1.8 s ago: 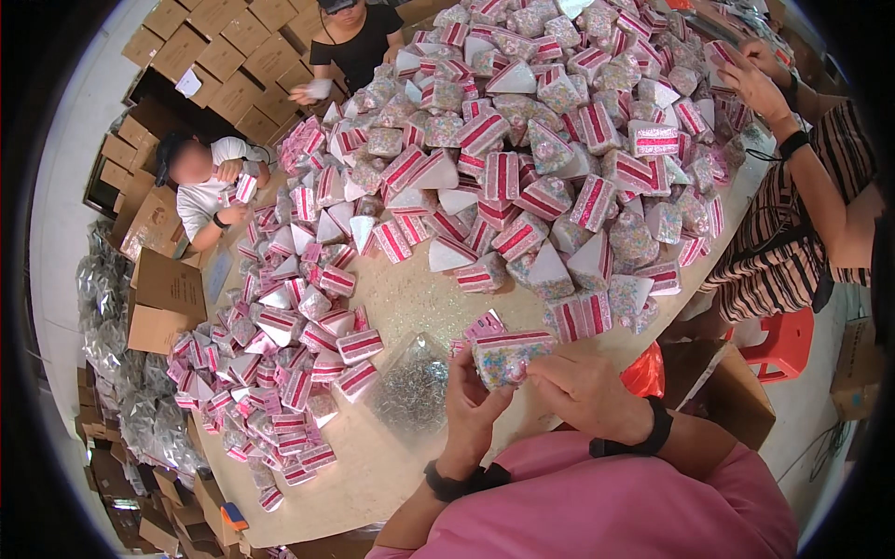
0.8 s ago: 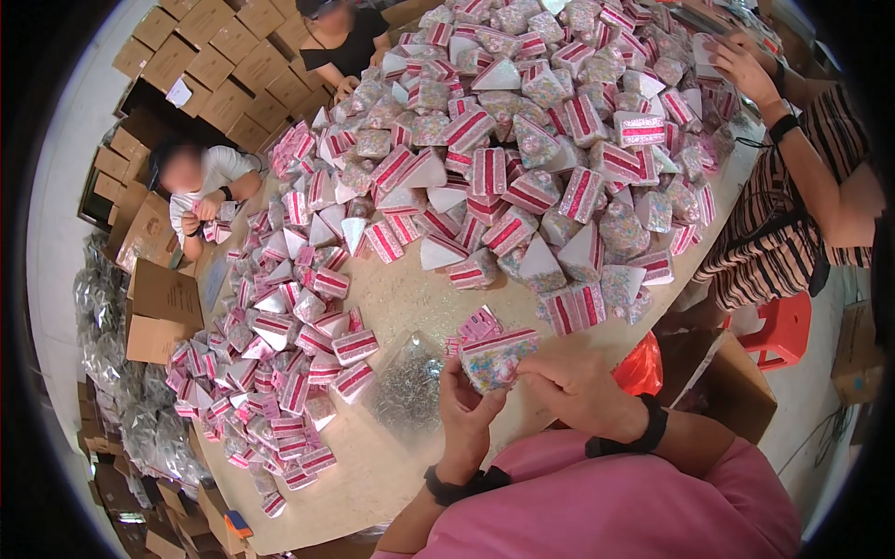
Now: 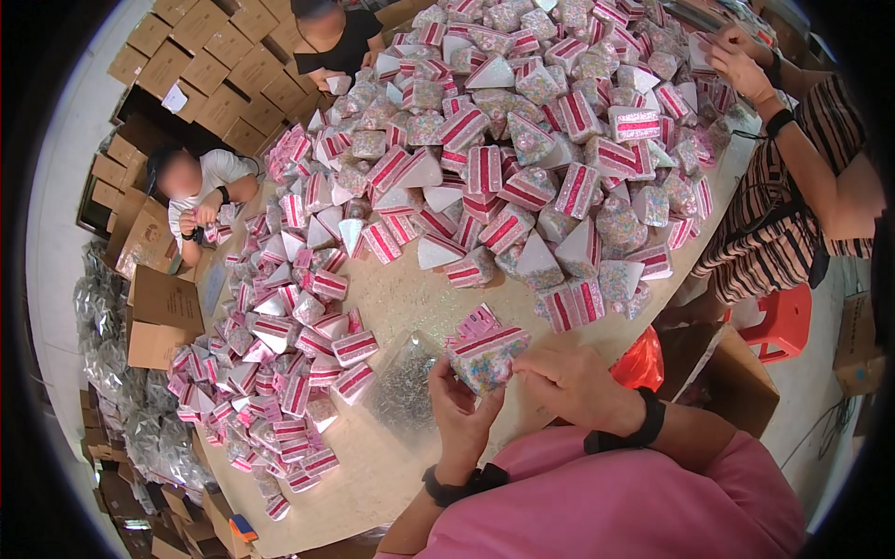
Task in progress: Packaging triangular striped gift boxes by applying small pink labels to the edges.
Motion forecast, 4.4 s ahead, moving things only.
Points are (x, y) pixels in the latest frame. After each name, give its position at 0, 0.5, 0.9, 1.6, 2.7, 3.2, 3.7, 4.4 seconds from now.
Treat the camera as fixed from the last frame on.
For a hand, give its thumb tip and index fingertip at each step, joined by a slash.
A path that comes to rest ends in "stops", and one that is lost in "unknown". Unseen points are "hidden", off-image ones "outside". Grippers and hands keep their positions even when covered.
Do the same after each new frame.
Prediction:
pink-striped glittery cake-slice box: (489, 359) (485, 361) (478, 363) (475, 359) (453, 378) (457, 385) (454, 379) (455, 374)
left hand: (499, 387)/(457, 354) (496, 387)/(456, 357) (488, 392)/(443, 360) (481, 388)/(448, 361) (453, 405)/(430, 378) (442, 405)/(448, 375) (445, 404)/(437, 377) (449, 397)/(433, 374)
right hand: (529, 375)/(524, 366) (520, 381)/(518, 367) (512, 385)/(513, 380) (504, 386)/(510, 380) (489, 404)/(496, 402) (488, 410)/(489, 405) (482, 409)/(484, 400) (485, 401)/(487, 391)

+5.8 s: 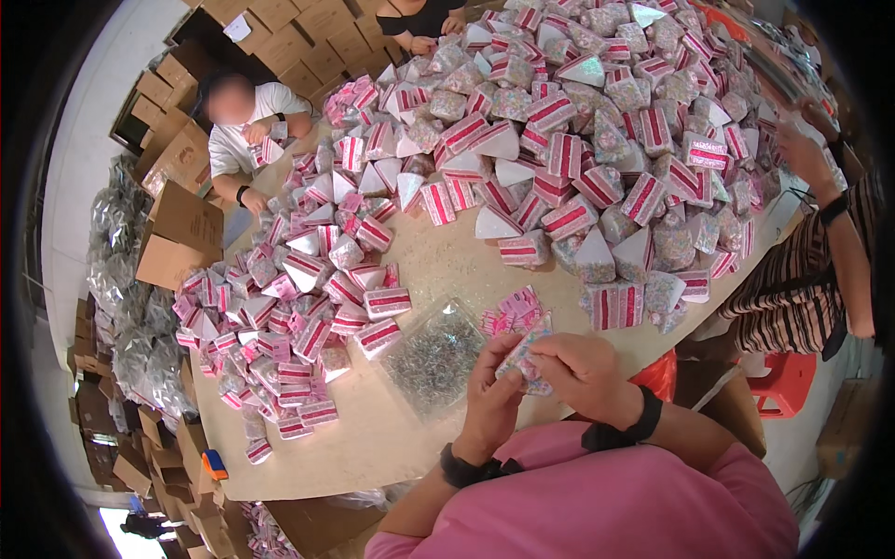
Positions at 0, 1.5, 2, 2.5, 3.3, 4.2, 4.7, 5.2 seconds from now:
pink-striped glittery cake-slice box: (527, 352) (369, 442) (356, 486) (353, 483) (352, 469) (337, 463) stops
left hand: (519, 373)/(516, 334) (396, 454)/(373, 421) (391, 485)/(364, 464) (391, 478)/(362, 465) (388, 462)/(356, 459) (354, 479)/(338, 460) (361, 476)/(328, 467) (363, 478)/(329, 470)
right hand: (539, 360)/(535, 352) (414, 458)/(399, 451) (395, 499)/(377, 497) (387, 500)/(372, 497) (383, 481)/(373, 478) (368, 468)/(367, 464) (374, 461)/(377, 463) (368, 465)/(374, 470)

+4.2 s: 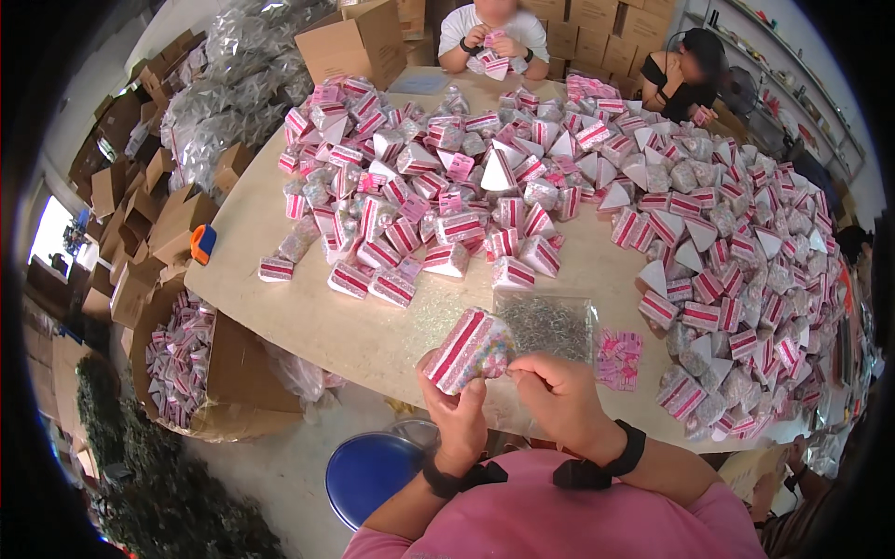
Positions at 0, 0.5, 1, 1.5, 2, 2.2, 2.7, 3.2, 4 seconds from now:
pink-striped glittery cake-slice box: (467, 351) (470, 352) (469, 353) (491, 344) (485, 341) (485, 341) (477, 340) stops
small pink label: hidden (560, 440) (557, 444) hidden hidden hidden hidden hidden (570, 421)
right hand: (519, 377)/(513, 372) (524, 374)/(515, 378) (523, 374)/(512, 383) (533, 373)/(524, 373) (530, 368)/(522, 372) (528, 366)/(519, 371) (528, 363)/(519, 364) (527, 361)/(521, 361) (521, 367)/(514, 377)

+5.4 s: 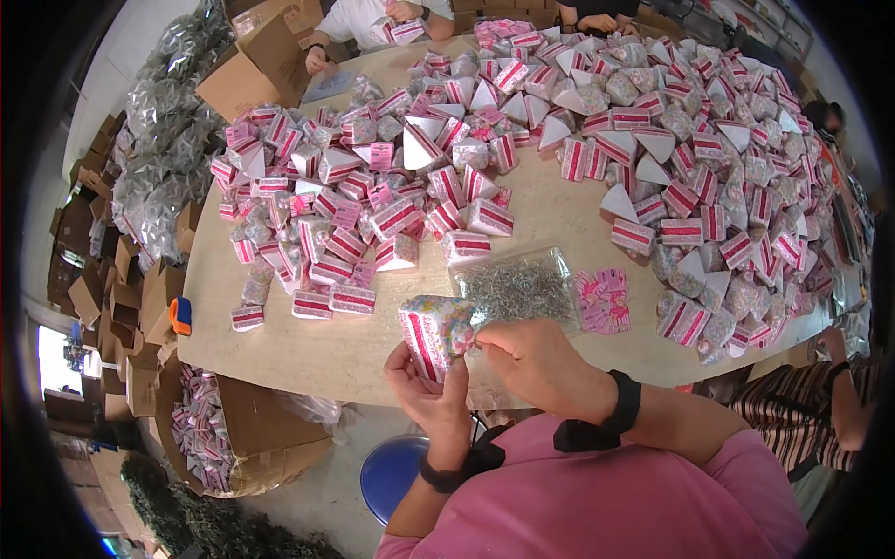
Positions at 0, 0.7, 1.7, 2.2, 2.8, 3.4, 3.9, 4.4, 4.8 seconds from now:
pink-striped glittery cake-slice box: (436, 334) (467, 323) (438, 356) (438, 348) (328, 292) hidden hidden hidden hidden
left hand: (459, 359)/(409, 340) (479, 348)/(426, 318) (456, 374)/(410, 348) (456, 370)/(417, 351) (314, 320)/(322, 303) (467, 330)/(457, 328) (456, 321)/(458, 323) (456, 330)/(449, 328) (463, 332)/(457, 334)
right hand: (487, 345)/(492, 351) (511, 327)/(516, 342) (479, 356)/(480, 346) (474, 354)/(477, 351) (540, 383)/(538, 387) (609, 298)/(603, 291) (590, 303)/(583, 291) (538, 317)/(536, 309) (534, 312)/(531, 310)

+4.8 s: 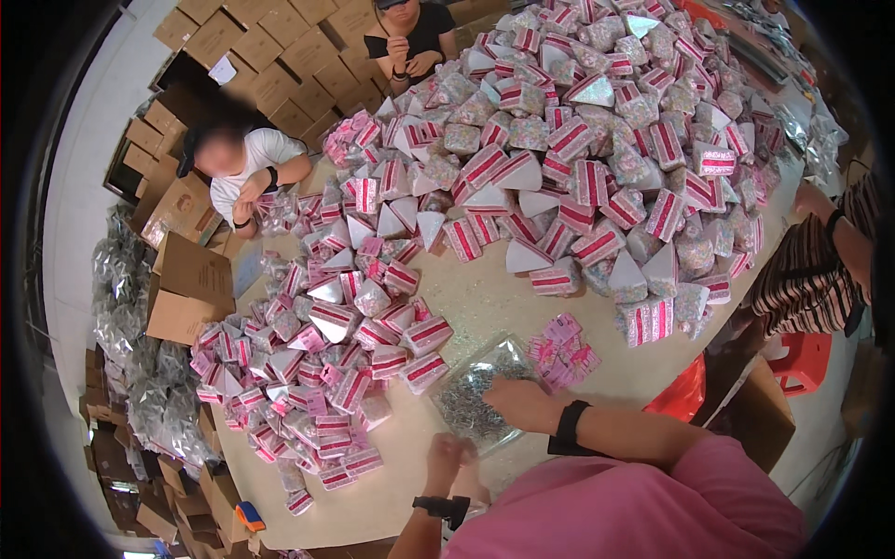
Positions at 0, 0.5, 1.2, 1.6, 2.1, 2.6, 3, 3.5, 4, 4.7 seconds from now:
blue round stool: (499, 557) (499, 557) (499, 557) (499, 557) (499, 557) (499, 557) outside (505, 555) (494, 546) (475, 531)
left hand: (461, 441)/(458, 443) (462, 441)/(459, 446) (508, 551)/(512, 545) outside outside (560, 542)/(559, 535) (470, 531)/(469, 528) (546, 510)/(543, 510) (544, 501)/(541, 499) (516, 519)/(516, 516)
right hand: (500, 406)/(497, 404) (499, 412)/(501, 411) (549, 419)/(545, 419) (541, 445)/(542, 446) (551, 447)/(552, 448) (607, 436)/(605, 438) (619, 441)/(617, 445) (641, 443)/(639, 445) (675, 442)/(672, 441) (651, 427)/(648, 431)

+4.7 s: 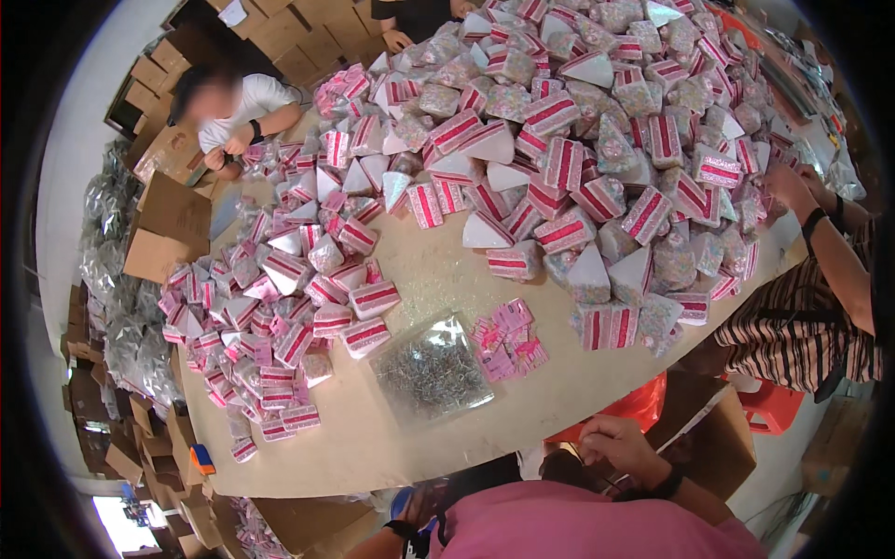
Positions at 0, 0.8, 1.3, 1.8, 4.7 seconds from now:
left hand: (446, 501)/(446, 497) (401, 498)/(413, 497) (392, 510)/(403, 499) (371, 512)/(395, 503) (402, 468)/(405, 462)
right hand: (587, 441)/(584, 444) (613, 452)/(610, 449) (607, 490)/(601, 491) (623, 510)/(618, 509) outside

